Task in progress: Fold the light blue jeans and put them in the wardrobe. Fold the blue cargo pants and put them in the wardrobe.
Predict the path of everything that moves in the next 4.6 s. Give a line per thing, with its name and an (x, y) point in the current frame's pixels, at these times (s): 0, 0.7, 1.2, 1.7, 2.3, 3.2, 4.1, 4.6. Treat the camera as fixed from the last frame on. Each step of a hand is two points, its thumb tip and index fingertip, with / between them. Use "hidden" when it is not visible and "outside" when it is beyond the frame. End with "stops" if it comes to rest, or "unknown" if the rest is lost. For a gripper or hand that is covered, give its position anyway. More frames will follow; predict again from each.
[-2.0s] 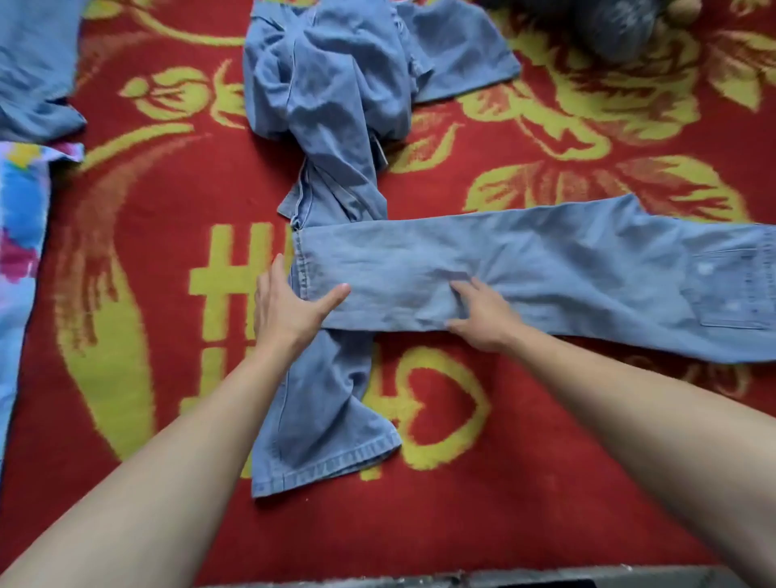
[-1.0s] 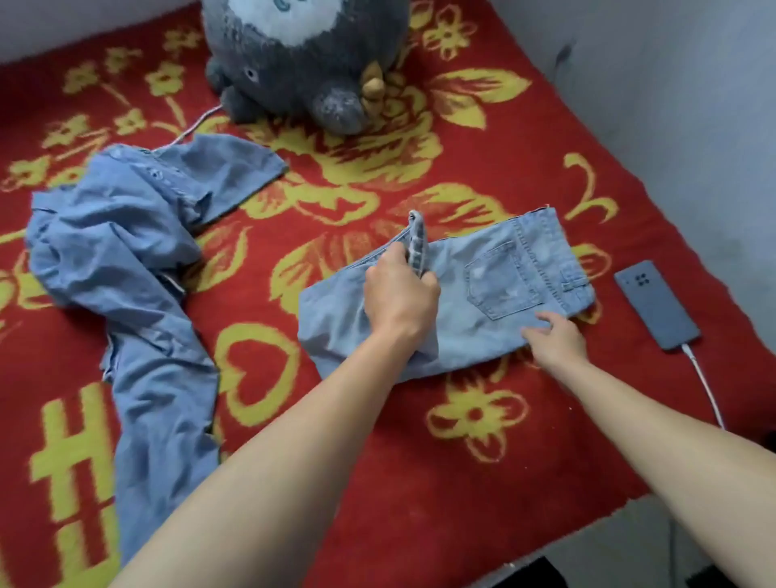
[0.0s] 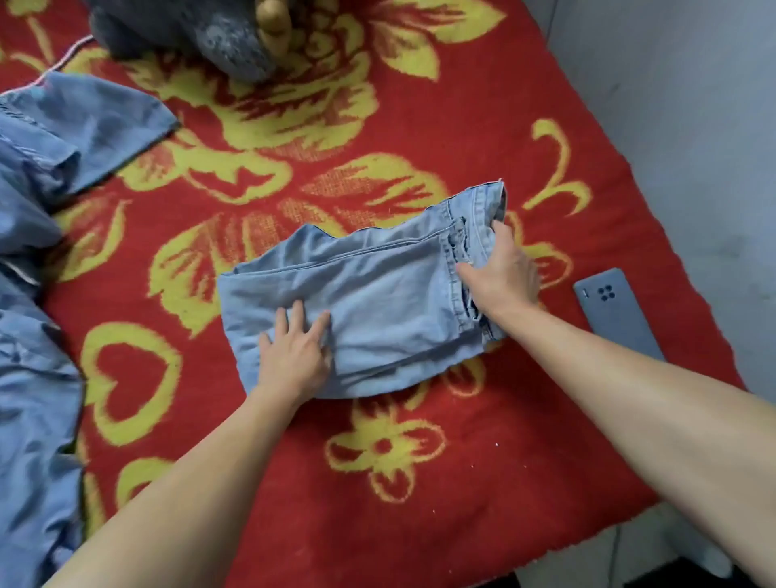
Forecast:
light blue jeans: (364, 303) (297, 321) (306, 346) outside outside outside outside outside
left hand: (325, 345)/(322, 313) (206, 342)/(188, 343) (254, 375)/(202, 334) outside outside outside outside outside
right hand: (461, 260)/(495, 222) (289, 316)/(294, 292) (317, 330)/(336, 280) outside outside outside outside outside

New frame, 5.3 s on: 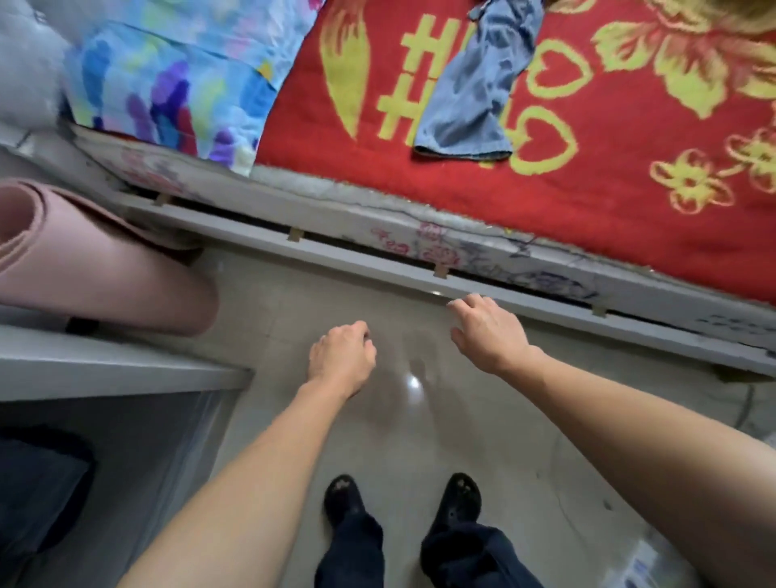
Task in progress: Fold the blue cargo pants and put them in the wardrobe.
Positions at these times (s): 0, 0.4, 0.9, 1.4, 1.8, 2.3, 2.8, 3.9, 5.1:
blue cargo pants: (485, 67) (485, 67) (485, 67) outside outside outside outside outside hidden
left hand: (368, 338)/(365, 334) (394, 210)/(389, 213) (424, 121)/(415, 121) (433, 129)/(437, 128) (379, 89)/(384, 95) (423, 48)/(421, 47) (517, 42)/(506, 31) outside unknown
right hand: (456, 325)/(453, 308) (486, 208)/(484, 186) (519, 118)/(523, 107) (496, 67)/(501, 63) (494, 141)/(493, 139) (515, 40)/(517, 41) (539, 121)/(530, 119) outside unknown

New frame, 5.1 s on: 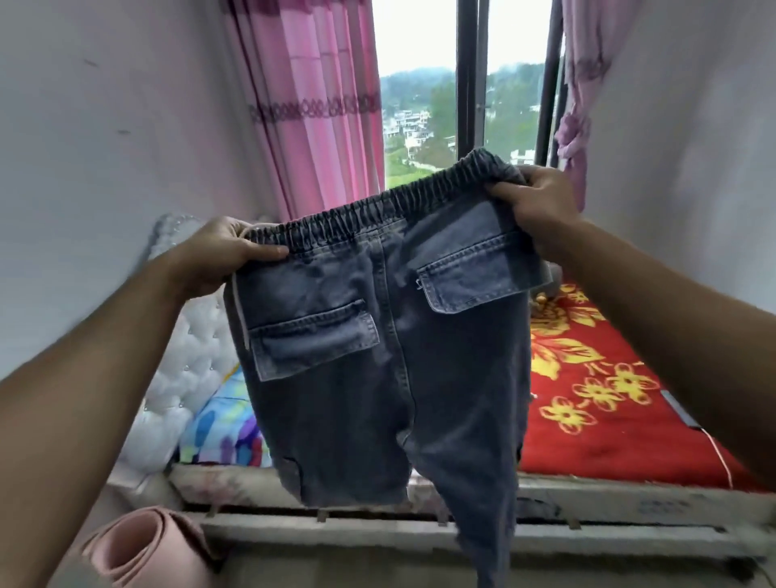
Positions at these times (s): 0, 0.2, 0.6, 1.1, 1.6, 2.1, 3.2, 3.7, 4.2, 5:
blue cargo pants: (394, 358) (404, 421) (412, 499) (415, 404) (464, 343) (499, 331) (507, 399) (503, 408) (498, 405) (521, 358)
left hand: (291, 256)/(296, 248) (297, 289)/(307, 283) (371, 370)/(383, 375) (414, 342)/(414, 339) (433, 254)/(445, 243) (449, 309)/(449, 303) (508, 445)/(502, 451) (464, 461)/(449, 457) (456, 450)/(451, 451) (508, 343)/(510, 340)
right hand: (486, 181)/(487, 175) (477, 216)/(480, 216) (406, 392)/(408, 402) (467, 349)/(473, 322) (472, 273)/(471, 261) (504, 260)/(509, 254) (533, 482)/(541, 489) (501, 484)/(511, 500) (480, 478)/(481, 501) (543, 354)/(537, 354)

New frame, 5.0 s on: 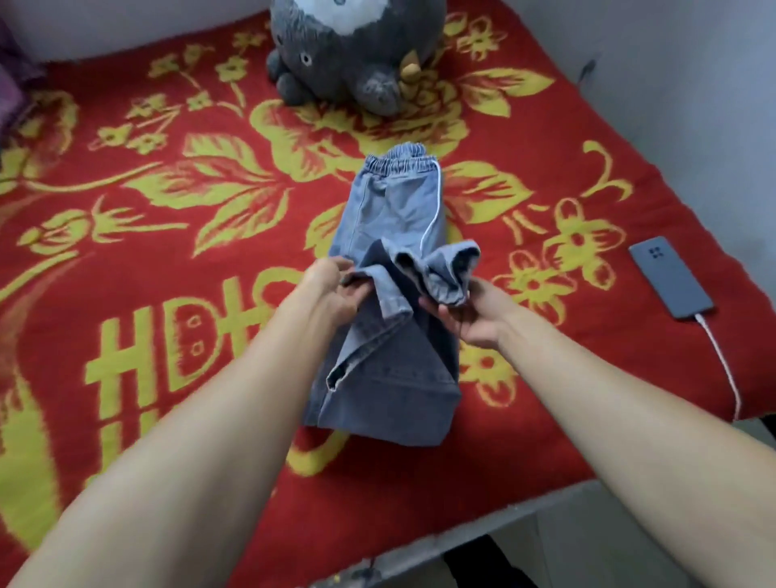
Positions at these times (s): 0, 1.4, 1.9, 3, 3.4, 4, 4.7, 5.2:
blue cargo pants: (390, 309) (377, 235) (351, 289) outside hidden hidden outside outside
left hand: (351, 270)/(354, 268) (327, 299)/(307, 288) (281, 349)/(280, 377) outside outside outside outside outside
right hand: (440, 277)/(427, 284) (389, 177)/(389, 170) (407, 385)/(393, 378) outside/(204, 583) outside outside outside outside

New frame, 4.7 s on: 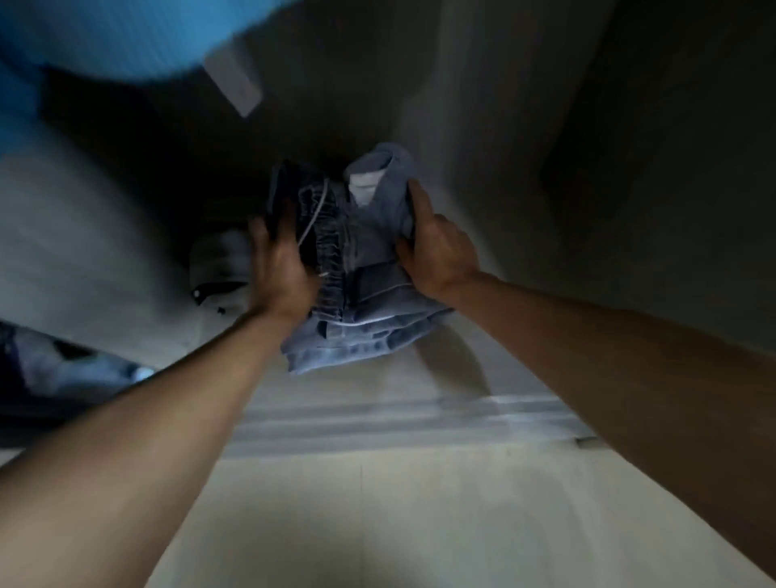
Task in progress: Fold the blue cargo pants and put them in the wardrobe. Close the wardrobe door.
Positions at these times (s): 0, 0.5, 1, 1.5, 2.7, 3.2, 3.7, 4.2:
blue cargo pants: (358, 261) (360, 253) (369, 236) (369, 236) hidden hidden hidden hidden
left hand: (320, 263)/(288, 201) (335, 249)/(324, 223) (335, 323)/(334, 296) outside/(200, 586) unknown
right hand: (401, 234)/(417, 173) (384, 254)/(394, 223) (444, 331)/(449, 308) outside/(553, 560) unknown

